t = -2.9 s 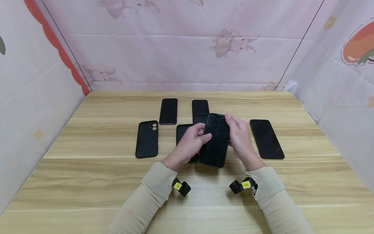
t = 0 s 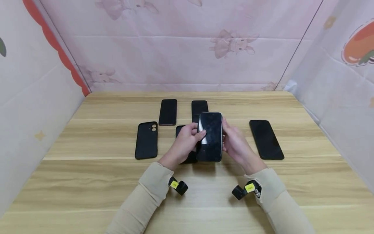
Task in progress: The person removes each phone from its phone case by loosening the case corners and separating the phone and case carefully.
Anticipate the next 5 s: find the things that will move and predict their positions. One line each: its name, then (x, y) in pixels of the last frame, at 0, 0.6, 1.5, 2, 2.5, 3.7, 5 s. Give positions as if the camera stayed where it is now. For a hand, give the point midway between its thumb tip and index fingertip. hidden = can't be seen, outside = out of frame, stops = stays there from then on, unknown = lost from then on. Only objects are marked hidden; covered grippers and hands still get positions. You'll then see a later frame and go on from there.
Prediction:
smartphone with pale silver-green edges: (210, 136) (207, 133) (206, 130) (204, 131) (204, 131) (206, 132) (207, 133)
black phone case with two lens holes: (210, 137) (207, 134) (206, 131) (205, 131) stops
right hand: (216, 123) (209, 141) (208, 141) (208, 141) (207, 142) (207, 142) (213, 138)

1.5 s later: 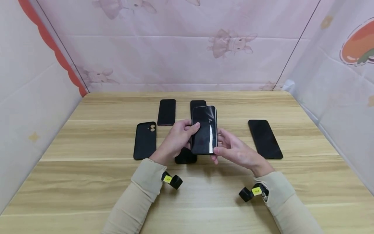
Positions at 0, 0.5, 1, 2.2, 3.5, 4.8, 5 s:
smartphone with pale silver-green edges: (205, 130) (203, 131) (203, 131) (205, 132) (206, 133) (226, 119) (229, 116)
right hand: (207, 141) (207, 141) (206, 142) (206, 142) (212, 138) (232, 121) (235, 117)

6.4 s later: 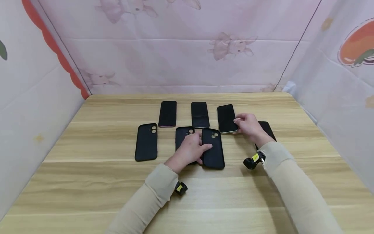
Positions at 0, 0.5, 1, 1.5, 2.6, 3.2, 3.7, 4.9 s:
large black smartphone: (267, 133) (267, 133) (267, 133) (267, 133) (269, 139) (263, 143) (258, 140) (208, 138)
large black phone case with wide camera cutouts: (267, 134) (267, 134) (267, 134) (267, 134) (268, 141) (262, 144) (258, 141) (208, 139)
left hand: (205, 142) (202, 144) (209, 136) (231, 136) (253, 139) (254, 140) (244, 134) (199, 126)
right hand: (231, 118) (233, 119) (248, 119) (265, 127) (269, 135) (259, 139) (257, 133) (212, 146)

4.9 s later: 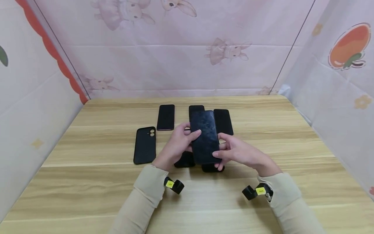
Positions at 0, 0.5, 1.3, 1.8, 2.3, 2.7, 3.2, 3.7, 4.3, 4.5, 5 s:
large black smartphone: (205, 137) (203, 135) (210, 152) (211, 151) (213, 150) (209, 145) (202, 135) (201, 133) (201, 132) (201, 132) (204, 134)
large black phone case with wide camera cutouts: (205, 138) (203, 136) (210, 152) (211, 151) (213, 151) (209, 145) (202, 136) stops
left hand: (197, 128) (194, 127) (204, 136) (206, 137) (208, 137) (203, 133) (194, 124) stops
right hand: (209, 147) (206, 146) (222, 129) (224, 125) (226, 124) (218, 125) (207, 148) (205, 148) (206, 148) (206, 146) (204, 144)

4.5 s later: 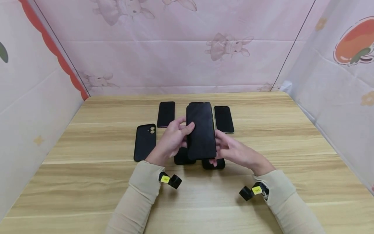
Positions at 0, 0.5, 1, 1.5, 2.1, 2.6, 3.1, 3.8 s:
large black smartphone: (201, 131) (203, 132) (201, 129) (202, 130) (204, 130) (215, 129) (232, 124) (255, 117)
large black phone case with wide camera cutouts: (202, 131) (203, 132) (201, 130) (200, 131) (200, 132) (208, 131) (215, 129) (234, 143)
left hand: (192, 123) (195, 124) (190, 121) (191, 122) (193, 123) (199, 123) (208, 121) (223, 132)
right hand: (206, 144) (204, 142) (212, 138) (210, 138) (209, 135) (221, 134) (239, 129) (260, 121)

